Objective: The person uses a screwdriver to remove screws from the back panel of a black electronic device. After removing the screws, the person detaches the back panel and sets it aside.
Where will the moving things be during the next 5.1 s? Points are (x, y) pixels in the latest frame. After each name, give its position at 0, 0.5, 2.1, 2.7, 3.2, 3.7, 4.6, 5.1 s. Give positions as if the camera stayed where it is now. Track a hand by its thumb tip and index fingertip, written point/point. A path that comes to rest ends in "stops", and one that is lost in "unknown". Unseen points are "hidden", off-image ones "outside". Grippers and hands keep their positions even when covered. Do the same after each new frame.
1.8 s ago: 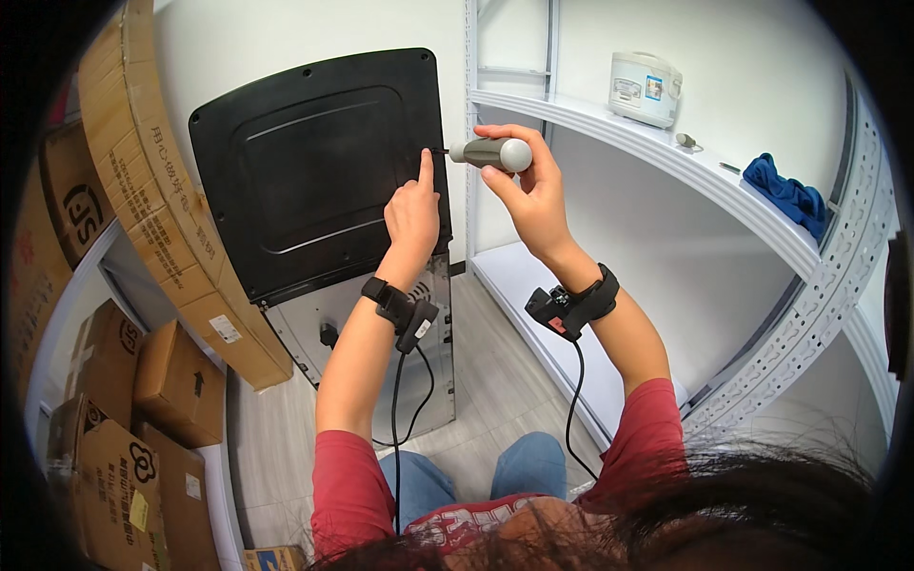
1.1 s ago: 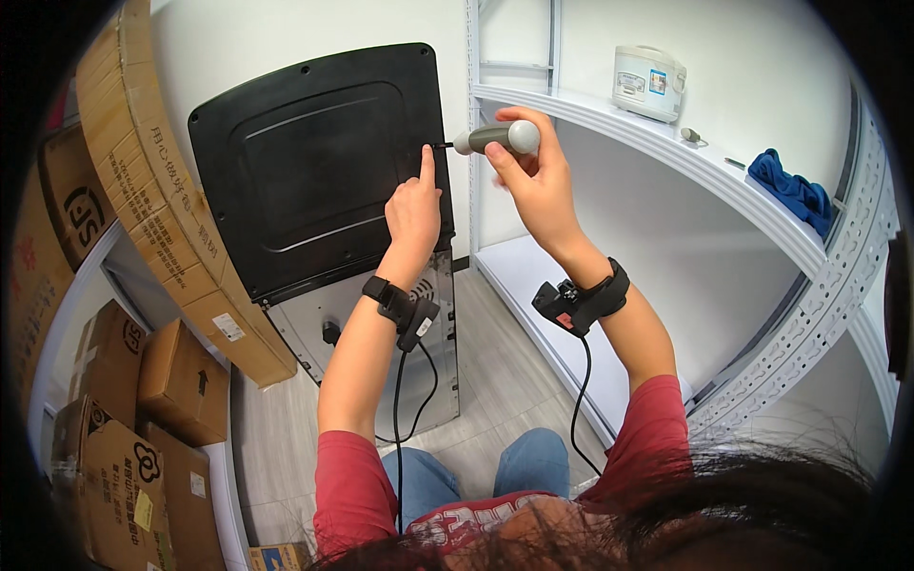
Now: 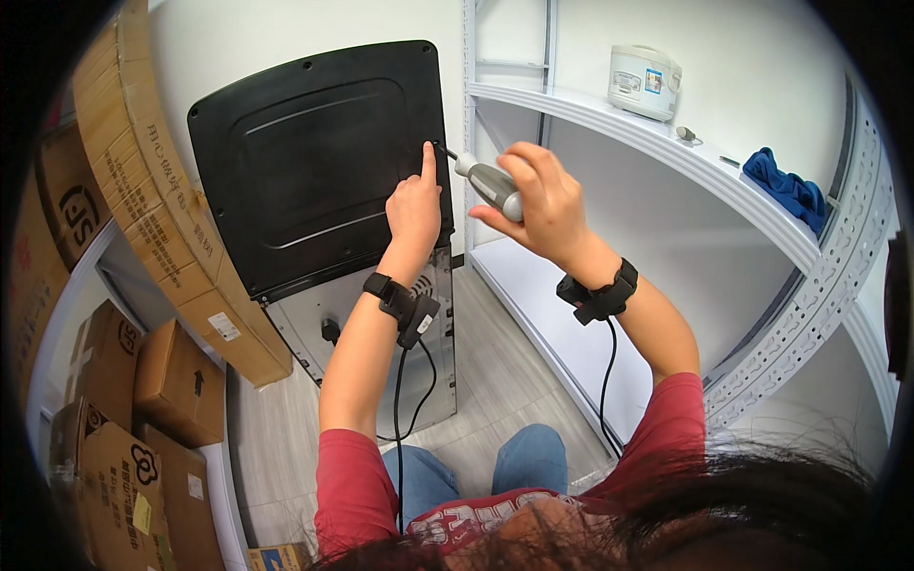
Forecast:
gray and white handled screwdriver: (488, 181) (486, 171) (500, 172) (487, 168) (494, 144) (494, 142) (500, 147) (497, 152)
right hand: (473, 205)/(502, 166) (490, 187)/(499, 163) (494, 188)/(496, 161) (467, 189)/(482, 155) (493, 156)/(503, 131) (503, 147)/(513, 129) (507, 158)/(512, 135) (490, 160)/(512, 127)

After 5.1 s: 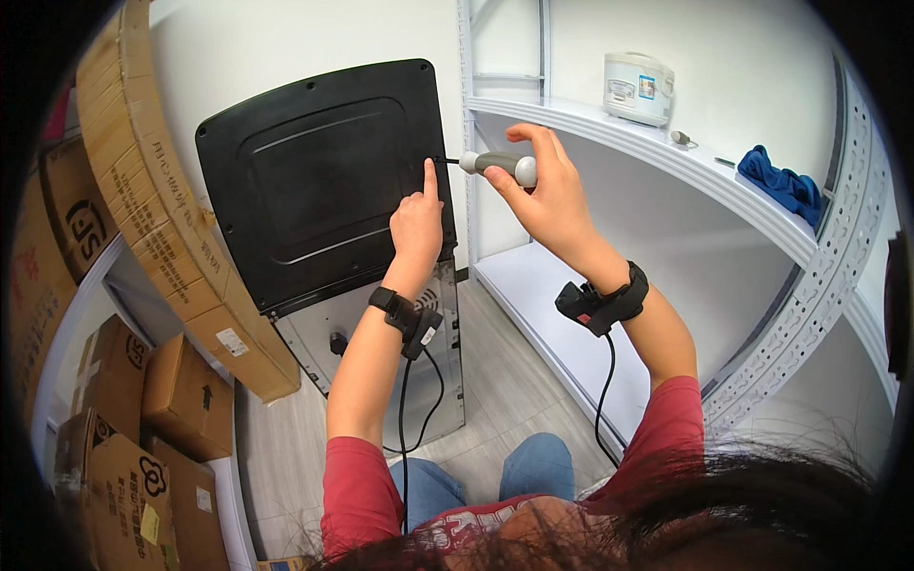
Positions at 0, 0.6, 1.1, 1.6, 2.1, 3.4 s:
right hand: (488, 174)/(508, 141) (491, 169)/(500, 142) (498, 170)/(509, 143) (499, 170)/(513, 141) (490, 167)/(502, 143) (485, 177)/(494, 157)

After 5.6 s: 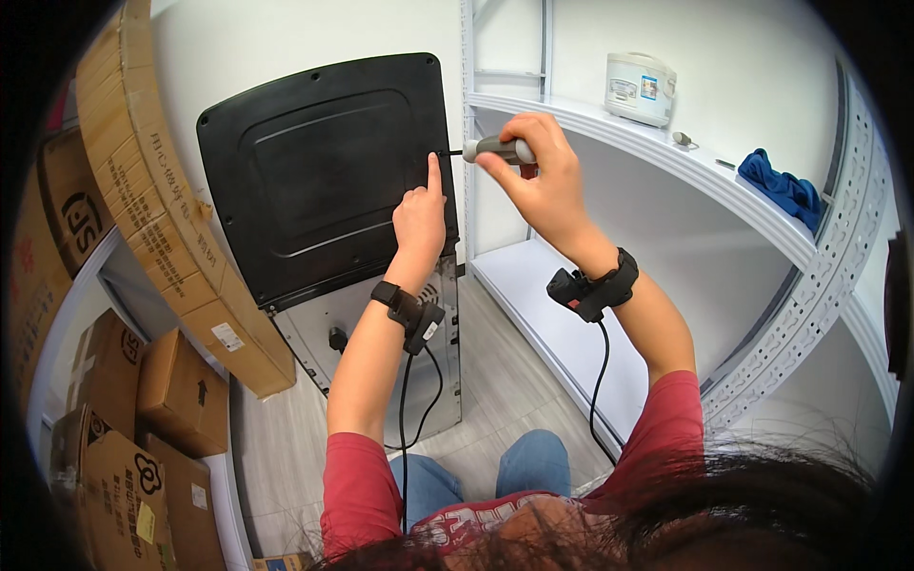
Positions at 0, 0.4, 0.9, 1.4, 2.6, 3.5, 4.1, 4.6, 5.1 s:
right hand: (489, 155)/(502, 130) (492, 154)/(505, 130) (491, 159)/(510, 127) (501, 149)/(519, 117) (498, 145)/(507, 122) (505, 151)/(514, 119) (502, 151)/(510, 128) (498, 149)/(511, 130) (506, 172)/(497, 153)

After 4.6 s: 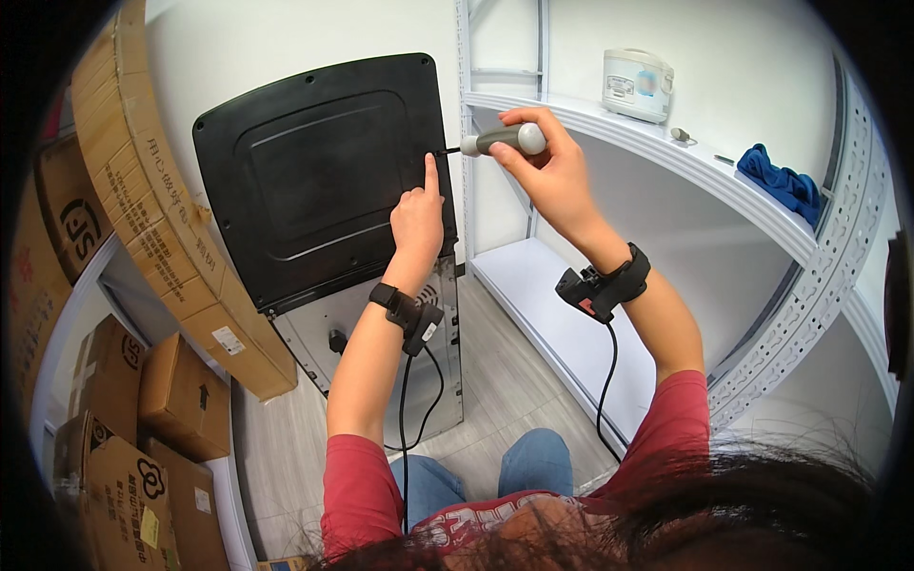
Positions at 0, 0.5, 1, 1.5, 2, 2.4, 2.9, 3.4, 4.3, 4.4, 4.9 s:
gray and white handled screwdriver: (496, 141) (489, 159) (498, 163) (495, 161) (496, 160) (493, 160) (498, 158) (497, 158) (479, 140) (479, 139) (484, 132)
right hand: (494, 148)/(507, 129) (502, 172)/(493, 153) (516, 180)/(499, 167) (510, 180)/(501, 162) (511, 176)/(507, 159) (509, 178)/(505, 161) (512, 173)/(509, 154) (511, 174)/(509, 153) (482, 149)/(491, 122) (484, 147)/(490, 123) (500, 142)/(498, 110)

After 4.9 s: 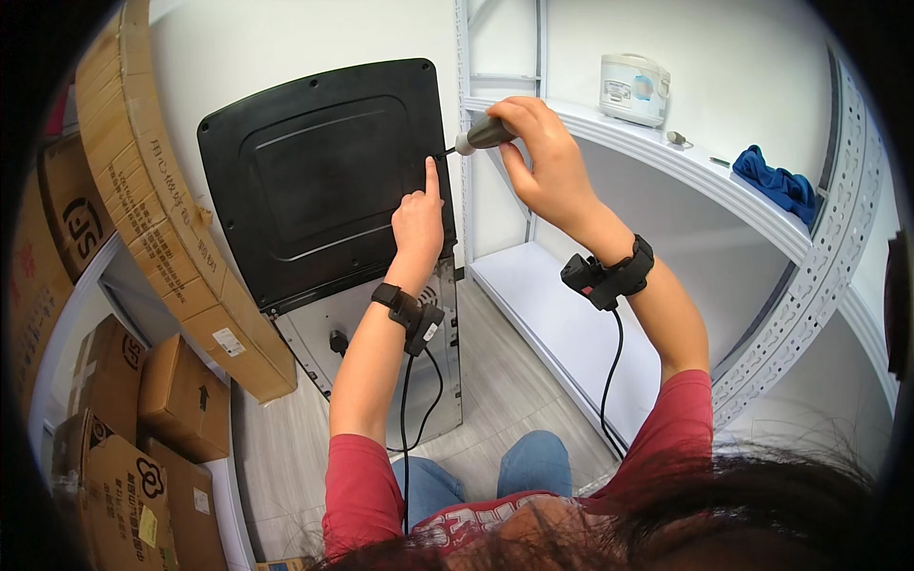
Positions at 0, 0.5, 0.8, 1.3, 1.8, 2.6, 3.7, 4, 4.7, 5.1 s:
right hand: (498, 145)/(496, 114) (489, 149)/(496, 127) (477, 143)/(501, 124) (478, 151)/(482, 117) (481, 157)/(490, 124) (490, 135)/(503, 107) (459, 141)/(470, 120) (468, 140)/(475, 112) (483, 127)/(494, 115) (467, 122)/(490, 109)

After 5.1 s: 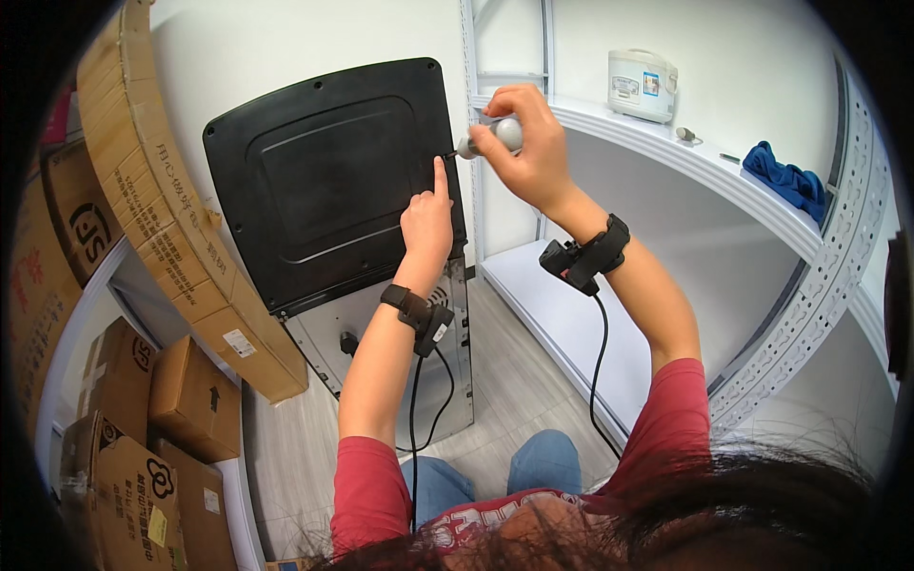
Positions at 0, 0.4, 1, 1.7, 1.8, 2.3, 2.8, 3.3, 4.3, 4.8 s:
gray and white handled screwdriver: (486, 140) (481, 123) (489, 118) (489, 121) (486, 125) (486, 121) (485, 125) (479, 132) (481, 134) (486, 158)
right hand: (473, 122)/(495, 108) (473, 134)/(495, 97) (480, 122)/(489, 89) (477, 123)/(497, 88) (471, 132)/(495, 95) (480, 127)/(489, 91) (478, 127)/(487, 100) (473, 134)/(481, 112) (481, 145)/(487, 112) (499, 173)/(489, 143)

